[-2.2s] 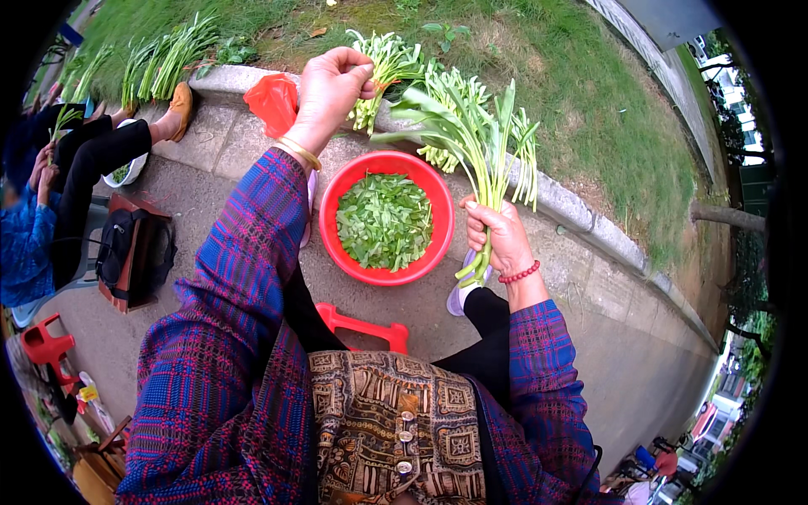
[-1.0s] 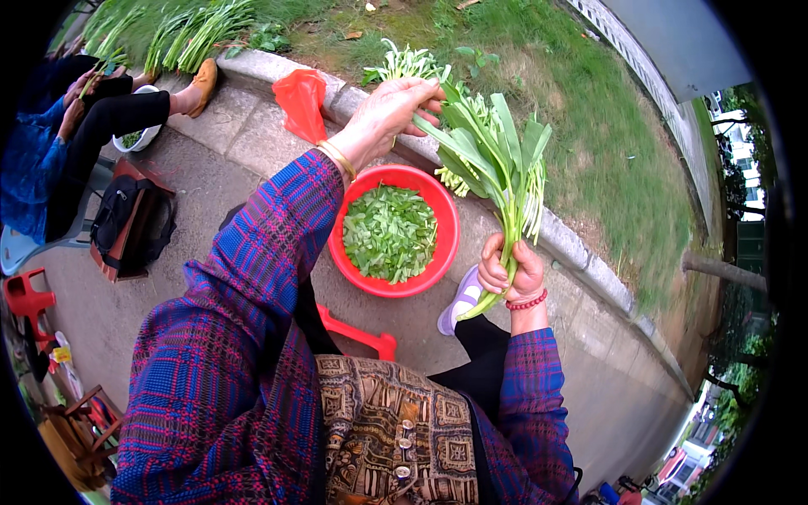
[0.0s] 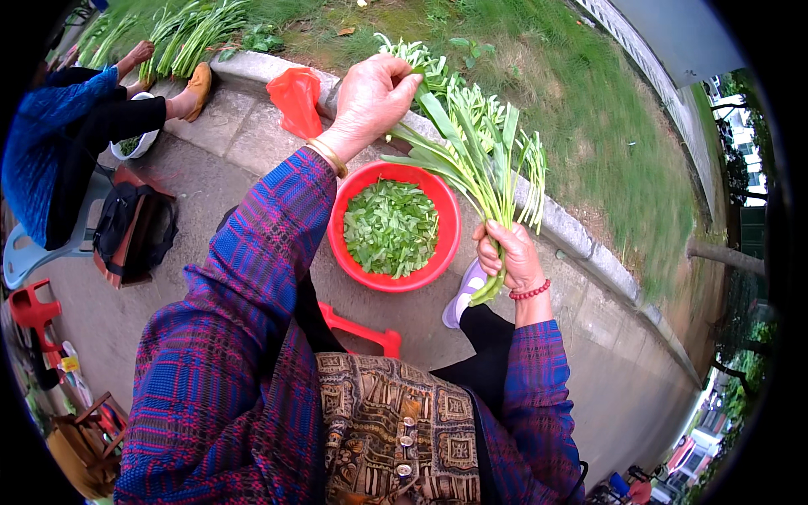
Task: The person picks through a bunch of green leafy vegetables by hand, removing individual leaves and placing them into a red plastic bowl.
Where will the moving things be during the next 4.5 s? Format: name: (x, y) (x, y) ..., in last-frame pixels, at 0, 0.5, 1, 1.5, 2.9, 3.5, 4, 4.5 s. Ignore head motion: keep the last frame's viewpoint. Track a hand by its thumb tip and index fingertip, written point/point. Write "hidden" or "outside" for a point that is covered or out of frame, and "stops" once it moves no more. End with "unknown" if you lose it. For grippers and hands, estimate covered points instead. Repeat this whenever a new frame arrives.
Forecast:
bunch of leafy green stalks: (492, 189) (535, 188) (531, 183) (529, 186) (527, 183) (531, 179) (495, 165) (533, 169)
left hand: (414, 76)/(404, 76) (438, 153)/(425, 147) (438, 108)/(438, 92) (431, 105)/(433, 103) (471, 167)/(463, 177) (481, 165)/(472, 179) (474, 163)/(474, 168) (494, 184)/(496, 188)
right hand: (493, 220)/(477, 238) (528, 206)/(510, 221) (534, 214)/(513, 228) (530, 212)/(509, 226) (502, 203)/(497, 205) (505, 192)/(499, 194) (455, 192)/(466, 178) (508, 176)/(504, 176)

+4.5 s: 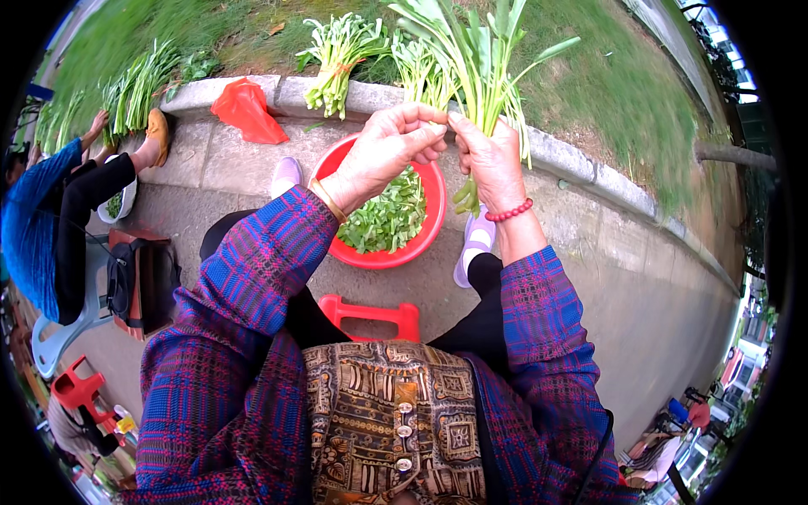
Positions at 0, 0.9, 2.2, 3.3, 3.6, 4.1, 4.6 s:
bunch of leafy green stalks: (484, 98) (408, 102) (434, 89) (434, 88) (434, 87) hidden hidden
left hand: (439, 128)/(445, 132) (426, 114)/(443, 120) (410, 259)/(422, 221) (417, 262)/(427, 223) (412, 262)/(427, 224) (417, 258)/(434, 222) (435, 258)/(447, 225)
right hand: (456, 115)/(453, 116) (412, 163)/(401, 156) (430, 111)/(438, 110) (426, 103)/(442, 110) (424, 102)/(436, 100) (482, 100)/(492, 102) (507, 143)/(521, 144)

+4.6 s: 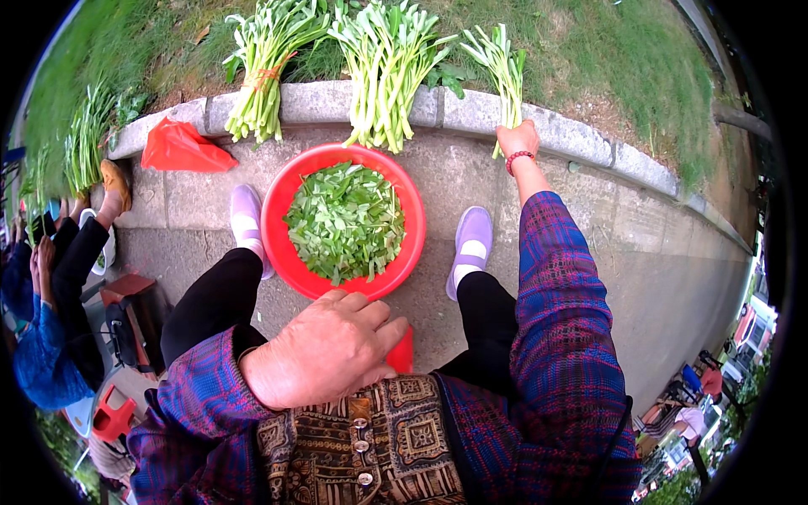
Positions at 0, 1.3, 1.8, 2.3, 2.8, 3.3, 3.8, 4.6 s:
small bunch of green stalks: (509, 88) (211, 174) (228, 156) (210, 156) (289, 176) (297, 176) (298, 179) (284, 164)
left hand: (384, 373)/(400, 326) (235, 211)/(255, 153) (254, 175)/(263, 125) (238, 179)/(237, 137) (342, 219)/(351, 180) (330, 214)/(357, 192) (309, 213)/(352, 188) (297, 171)/(325, 150)
right hand: (502, 128)/(521, 126) (399, 193)/(329, 190) (401, 163)/(332, 169) (407, 149)/(340, 148) (318, 195)/(334, 169) (368, 172)/(362, 162) (341, 210)/(329, 191) (327, 229)/(319, 200)

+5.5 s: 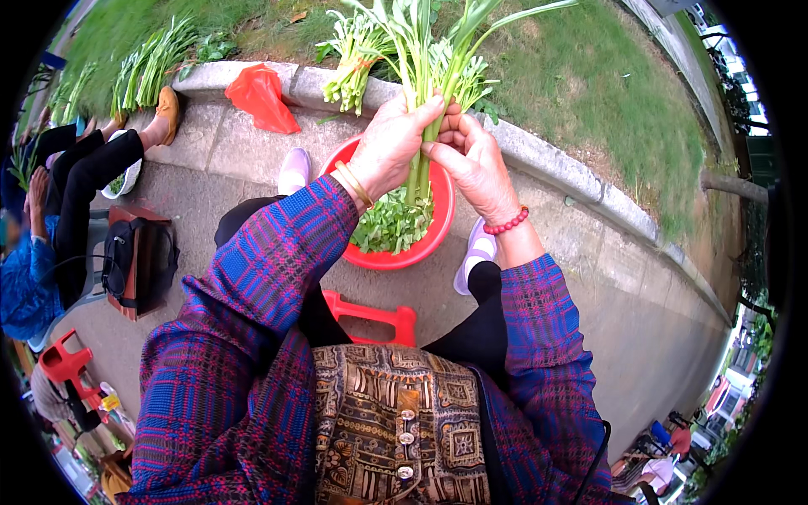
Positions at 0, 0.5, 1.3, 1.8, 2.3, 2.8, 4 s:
small bunch of green stalks: (423, 95) (415, 87) (416, 91) (417, 94) (421, 92) (418, 91) (367, 89)
left hand: (438, 94)/(450, 97) (422, 88)/(439, 92) (434, 105)/(431, 101) (431, 101)/(430, 104) (440, 120)/(435, 112) (435, 111)/(430, 106) (370, 49)/(387, 53)
right hand: (426, 144)/(429, 125) (432, 136)/(431, 129) (424, 149)/(421, 141) (435, 140)/(423, 131) (436, 141)/(433, 135) (418, 155)/(410, 150) (434, 110)/(430, 116)

